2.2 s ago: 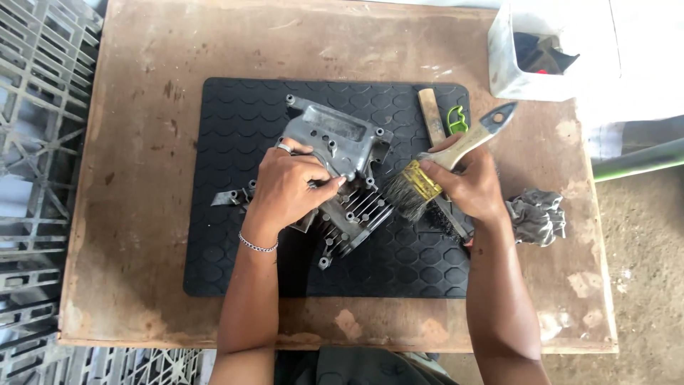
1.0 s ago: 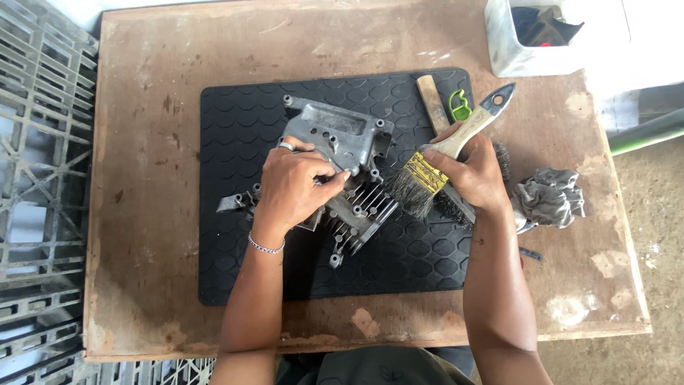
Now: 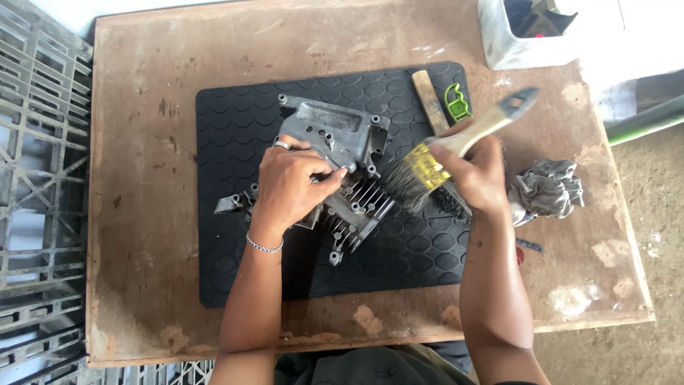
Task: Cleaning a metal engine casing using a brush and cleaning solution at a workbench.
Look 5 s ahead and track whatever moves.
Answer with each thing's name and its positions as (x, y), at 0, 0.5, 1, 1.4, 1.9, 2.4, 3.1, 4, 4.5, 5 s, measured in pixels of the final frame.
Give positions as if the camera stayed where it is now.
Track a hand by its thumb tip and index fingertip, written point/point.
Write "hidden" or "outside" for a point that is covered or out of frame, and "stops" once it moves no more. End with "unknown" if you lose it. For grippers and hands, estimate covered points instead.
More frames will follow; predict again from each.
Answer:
wooden-handled paintbrush with yellow ferrule: (451, 149) (455, 143) (434, 155) (444, 160) (445, 155) (443, 159) (457, 156) (429, 162) (452, 166) (448, 153)
left hand: (344, 171)/(330, 179) (344, 171)/(330, 179) (343, 173)/(332, 180) (344, 174)/(332, 182) (344, 172)/(333, 181) (344, 173)/(334, 177) (360, 168)/(367, 160) (341, 171)/(373, 162) (339, 175)/(372, 160) (337, 176)/(373, 161)
right hand: (426, 148)/(433, 137) (430, 144)/(441, 136) (410, 168)/(416, 153) (422, 171)/(428, 155) (420, 168)/(427, 150) (419, 170)/(426, 150) (430, 164)/(441, 146) (412, 180)/(412, 158) (423, 179)/(432, 156) (431, 164)/(434, 143)

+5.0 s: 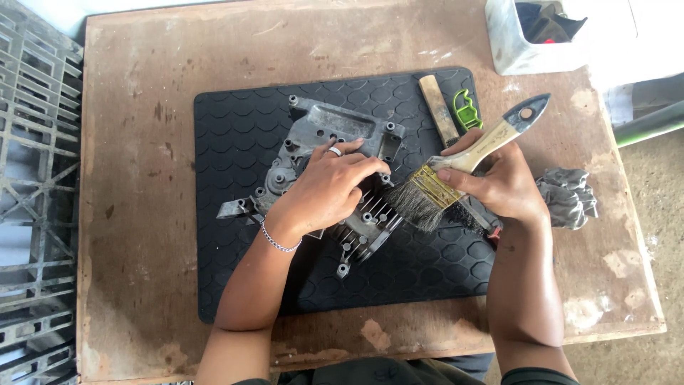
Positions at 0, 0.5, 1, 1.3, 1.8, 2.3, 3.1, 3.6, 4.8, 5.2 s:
wooden-handled paintbrush with yellow ferrule: (462, 165) (474, 157) (469, 158) (471, 151) (470, 158) (469, 157) (477, 158) (460, 166) (463, 181) (469, 168)
right hand: (444, 175)/(447, 154) (448, 166)/(455, 144) (442, 169)/(450, 144) (445, 158)/(455, 138) (445, 170)/(452, 149) (447, 167)/(454, 148) (453, 171)/(456, 153) (441, 178)/(443, 155) (439, 200)/(442, 174) (447, 184)/(451, 159)

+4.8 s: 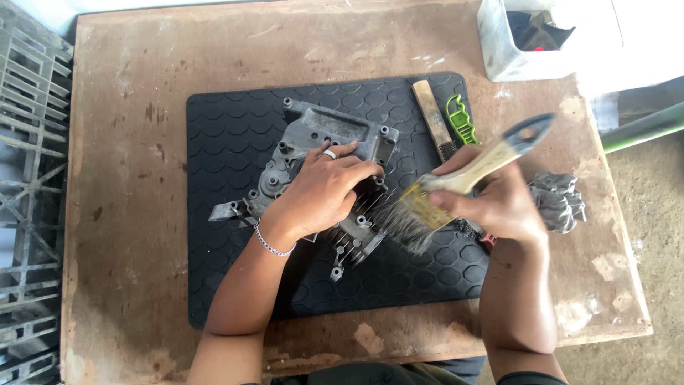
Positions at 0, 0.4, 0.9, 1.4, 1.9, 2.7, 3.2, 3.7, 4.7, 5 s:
wooden-handled paintbrush with yellow ferrule: (457, 184) (462, 172) (442, 187) (456, 170) (442, 182) (466, 173) (460, 167) (442, 181) (454, 171) (470, 165)
right hand: (433, 203)/(437, 177) (441, 187)/(445, 163) (421, 203)/(423, 179) (436, 185)/(440, 158) (417, 198)/(422, 169) (438, 186)/(442, 160) (441, 182)/(444, 158) (422, 197)/(421, 170) (434, 186)/(439, 162) (449, 177)/(457, 152)

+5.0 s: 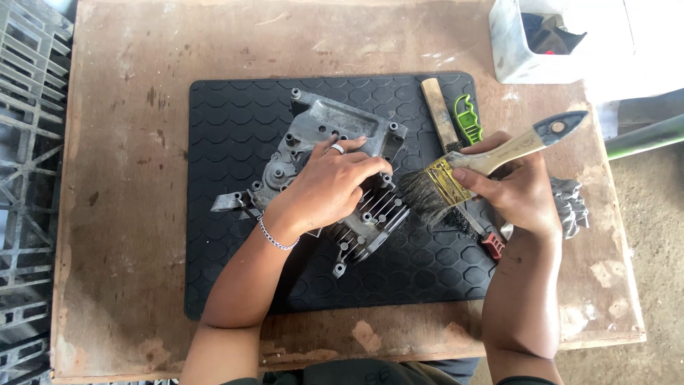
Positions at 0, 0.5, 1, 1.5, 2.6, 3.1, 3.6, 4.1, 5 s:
wooden-handled paintbrush with yellow ferrule: (479, 166) (464, 171) (476, 157) (470, 168) (469, 160) (474, 164) (468, 166) (450, 179) (466, 170)
right hand: (457, 177)/(466, 152) (444, 187)/(446, 160) (448, 169)/(457, 145) (446, 182)/(452, 154) (442, 166)/(453, 148) (447, 171)/(455, 153) (444, 176)/(448, 155) (429, 195)/(432, 175) (440, 187)/(446, 163)

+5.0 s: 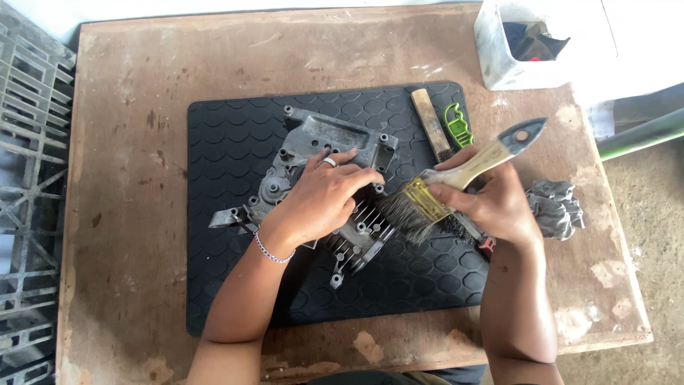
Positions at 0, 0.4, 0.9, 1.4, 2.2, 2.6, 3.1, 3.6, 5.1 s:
wooden-handled paintbrush with yellow ferrule: (455, 179) (445, 186) (470, 174) (464, 176) (470, 176) (443, 189) (454, 184) (475, 178) (462, 175)
right hand: (432, 196)/(436, 172) (420, 200)/(423, 178) (445, 184)/(449, 164) (439, 189)/(446, 167) (443, 184)/(452, 165) (423, 205)/(425, 181) (433, 201)/(434, 178) (451, 186)/(455, 169) (435, 189)/(442, 163)

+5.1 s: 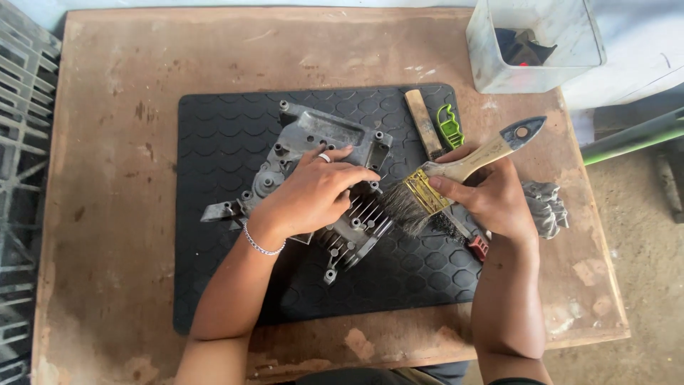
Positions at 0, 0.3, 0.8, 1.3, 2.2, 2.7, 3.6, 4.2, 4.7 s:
wooden-handled paintbrush with yellow ferrule: (456, 172) (463, 169) (453, 177) (432, 185) (444, 195) (432, 189) (443, 197) (449, 197) (441, 194)
right hand: (430, 185)/(437, 160) (434, 182)/(444, 158) (428, 194)/(434, 173) (412, 202)/(419, 181) (423, 218)/(425, 196) (409, 207)/(415, 187) (425, 219)/(424, 197) (430, 218)/(428, 199) (421, 214)/(421, 195)

